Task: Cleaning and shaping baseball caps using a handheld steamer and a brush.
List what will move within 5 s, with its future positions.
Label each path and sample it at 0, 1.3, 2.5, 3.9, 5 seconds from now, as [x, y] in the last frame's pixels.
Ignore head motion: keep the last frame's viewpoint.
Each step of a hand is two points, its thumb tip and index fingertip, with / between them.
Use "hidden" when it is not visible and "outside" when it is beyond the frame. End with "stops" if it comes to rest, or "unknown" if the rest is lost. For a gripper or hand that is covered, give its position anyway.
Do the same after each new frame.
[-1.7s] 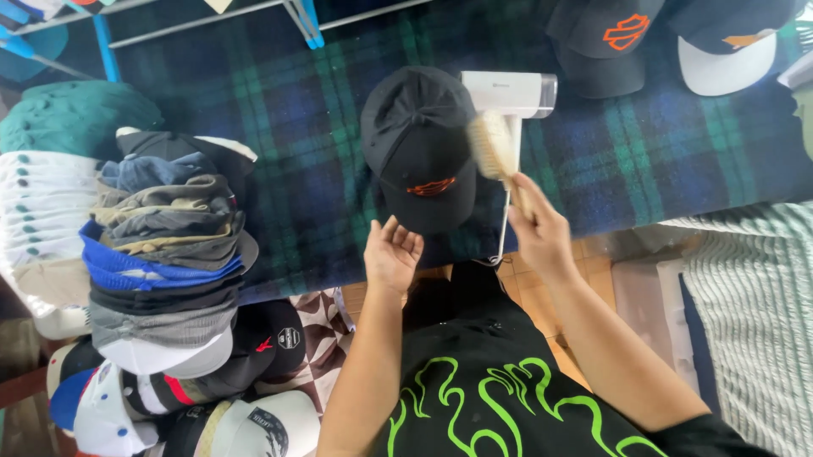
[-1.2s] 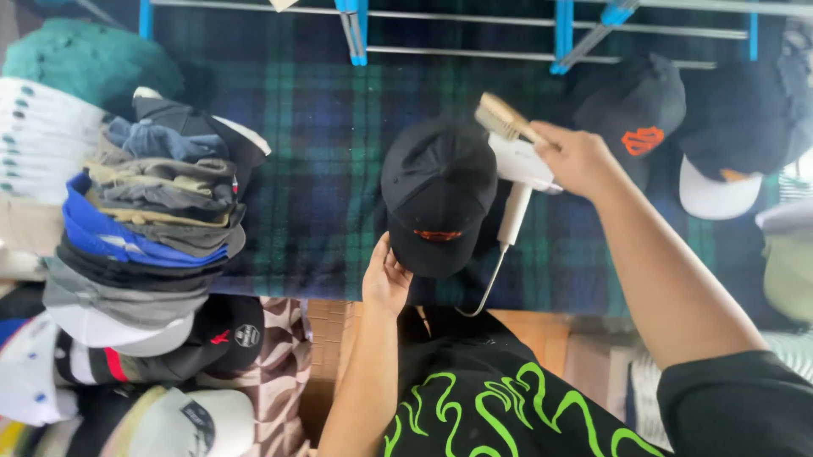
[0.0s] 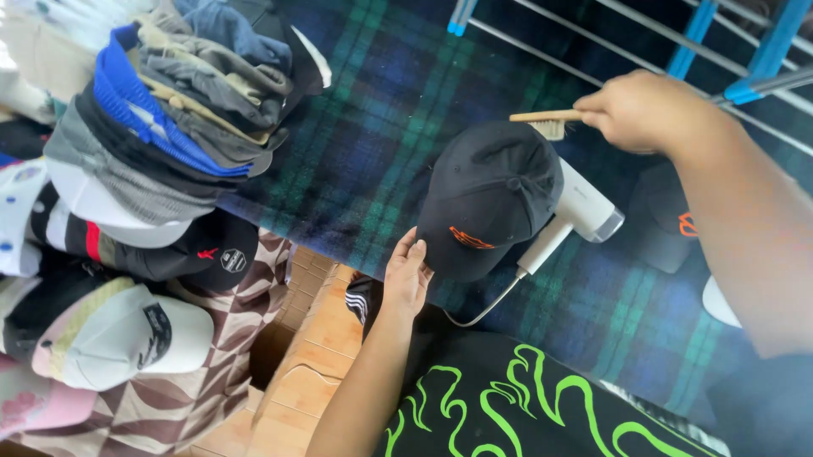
wooden brush: [556, 119] [597, 289] stops
white handheld steamer: [581, 206] [583, 204] [643, 198] [659, 187] [642, 145]
black cap with orange logo: [489, 197] [475, 193] [516, 196] [518, 198] [522, 190]
left hand: [421, 242]/[418, 229] [418, 242]/[420, 242] [488, 166]/[482, 141] [490, 169]/[485, 144] [488, 175]/[480, 149]
right hand: [587, 114]/[582, 125] [522, 246]/[568, 234] [598, 264]/[619, 225] [630, 265]/[657, 218] [641, 210]/[641, 170]

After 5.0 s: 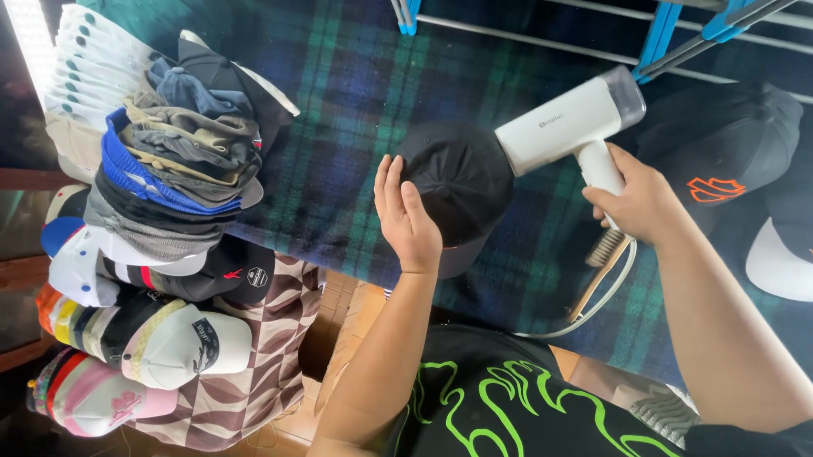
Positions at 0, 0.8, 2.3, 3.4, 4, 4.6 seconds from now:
white handheld steamer: [572, 124] [581, 130] [387, 90] [324, 117] [382, 71] [561, 96]
black cap with orange logo: [455, 190] [444, 191] [420, 198] [428, 199] [422, 189] [432, 196]
left hand: [401, 186]/[399, 159] [398, 196]/[395, 164] [399, 204]/[378, 158] [413, 224]/[382, 185] stops
right hand: [593, 192]/[597, 146] [597, 215]/[620, 159] [429, 156]/[426, 84] [331, 113]/[344, 101] [394, 63]/[417, 56] [596, 166]/[614, 103]

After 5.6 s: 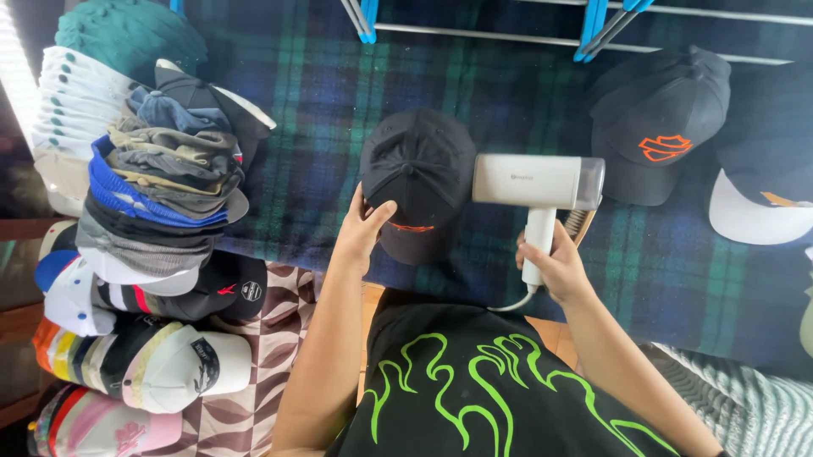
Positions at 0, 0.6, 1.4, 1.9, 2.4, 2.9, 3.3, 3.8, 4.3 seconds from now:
white handheld steamer: [537, 183] [529, 182] [513, 201] [437, 226] [331, 219] [310, 208] [311, 142] [315, 179] [316, 125]
black cap with orange logo: [417, 182] [413, 179] [414, 204] [392, 171] [389, 191] [386, 193] [374, 186] [370, 174] [377, 180]
left hand: [400, 203]/[364, 180] [403, 208]/[360, 186] [474, 120]/[475, 127] [459, 294]/[404, 224] [356, 238]/[360, 233] [303, 227]/[323, 228] [294, 156]/[321, 166] [290, 190]/[324, 199] [302, 137]/[318, 168]
right hand: [520, 245]/[530, 226] [516, 252]/[529, 214] [510, 269]/[533, 240] [467, 306]/[461, 256] [407, 161]/[394, 135] [395, 164]/[390, 128] [385, 182]/[389, 127] [385, 173]/[384, 126] [386, 175]/[384, 127]

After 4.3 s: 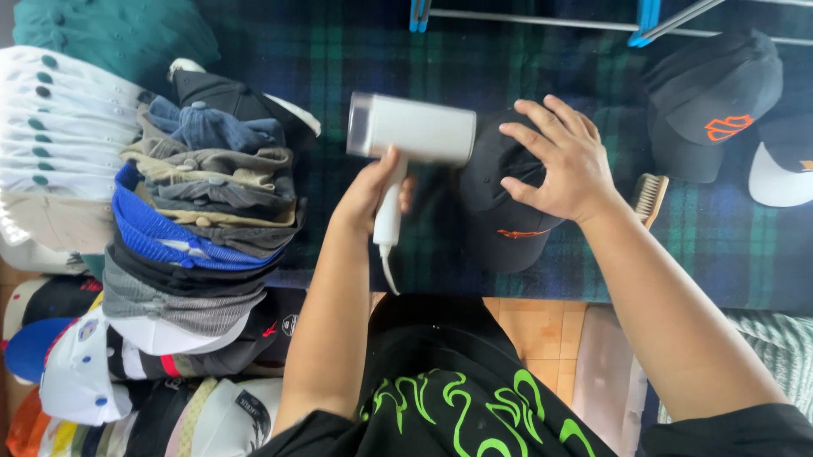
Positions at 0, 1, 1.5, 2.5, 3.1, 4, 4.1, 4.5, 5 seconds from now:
white handheld steamer: [412, 131] [423, 247] [427, 244] [540, 270] [595, 273] [608, 242] [609, 245] [501, 296] [425, 242]
left hand: [398, 146]/[411, 179] [434, 276]/[436, 260] [442, 267]/[441, 259] [539, 293]/[508, 278] [583, 297]/[578, 267] [598, 264]/[596, 223] [597, 267]/[595, 225] [529, 316]/[482, 290] [460, 260]/[441, 254]
right hand: [504, 181]/[503, 127] [508, 179]/[507, 132] [511, 175]/[509, 130] [509, 160]/[511, 122] stops

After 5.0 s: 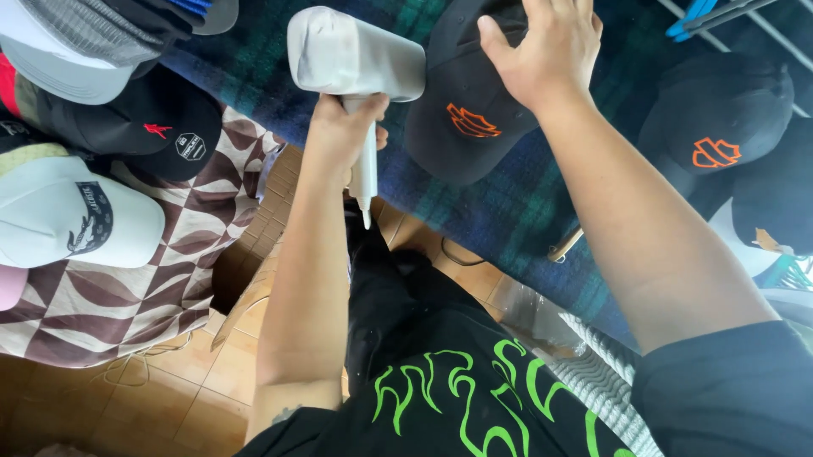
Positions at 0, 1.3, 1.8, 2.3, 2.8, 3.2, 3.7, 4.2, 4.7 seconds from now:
white handheld steamer: [356, 58] [460, 203] [509, 204] [561, 202] [524, 216] [474, 228] [545, 191] [551, 185] [463, 221]
black cap with orange logo: [474, 86] [469, 87] [492, 70] [492, 70] [492, 70] [493, 74] [496, 72] [498, 69] [503, 67]
left hand: [385, 100]/[370, 96] [462, 242]/[420, 184] [501, 240]/[471, 173] [529, 258]/[544, 192] [464, 168]/[487, 151] [545, 72]/[568, 47] [551, 75]/[578, 43] stops
right hand: [487, 23]/outside [491, 20]/outside [624, 96]/[610, 64] [526, 256]/[529, 241] [488, 232]/[503, 214] [444, 238]/[451, 232] [522, 199]/[519, 196] [526, 199]/[530, 196] [431, 234]/[434, 235]

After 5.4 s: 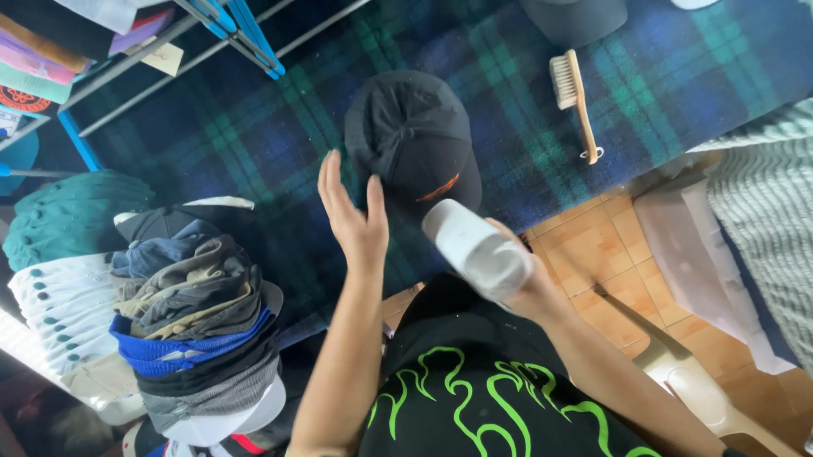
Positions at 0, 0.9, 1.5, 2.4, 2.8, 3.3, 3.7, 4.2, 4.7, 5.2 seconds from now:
white handheld steamer: [478, 249] [637, 107] [728, 1] [621, 13] [626, 12] [548, 92] [526, 79] [542, 83] outside outside
black cap with orange logo: [413, 142] [401, 154] [465, 74] [516, 56] [463, 78] [339, 64] [333, 50] [350, 39] outside outside
left hand: [378, 180]/[341, 155] [412, 224]/[406, 209] [491, 139]/[508, 122] [615, 193]/[510, 121] [474, 169]/[462, 147] [402, 174]/[347, 144] [406, 167]/[338, 137] [434, 152]/[358, 131] [435, 100]/[352, 81] [402, 85]/[310, 46]
right hand: [476, 274]/[479, 228] [639, 144]/[614, 153] [729, 81]/[668, 32] [616, 76]/[565, 72] [637, 86]/[571, 50] [541, 166]/[524, 155] [521, 156]/[516, 120] [542, 142]/[532, 119] [509, 77]/[525, 102] [489, 47]/[511, 53]

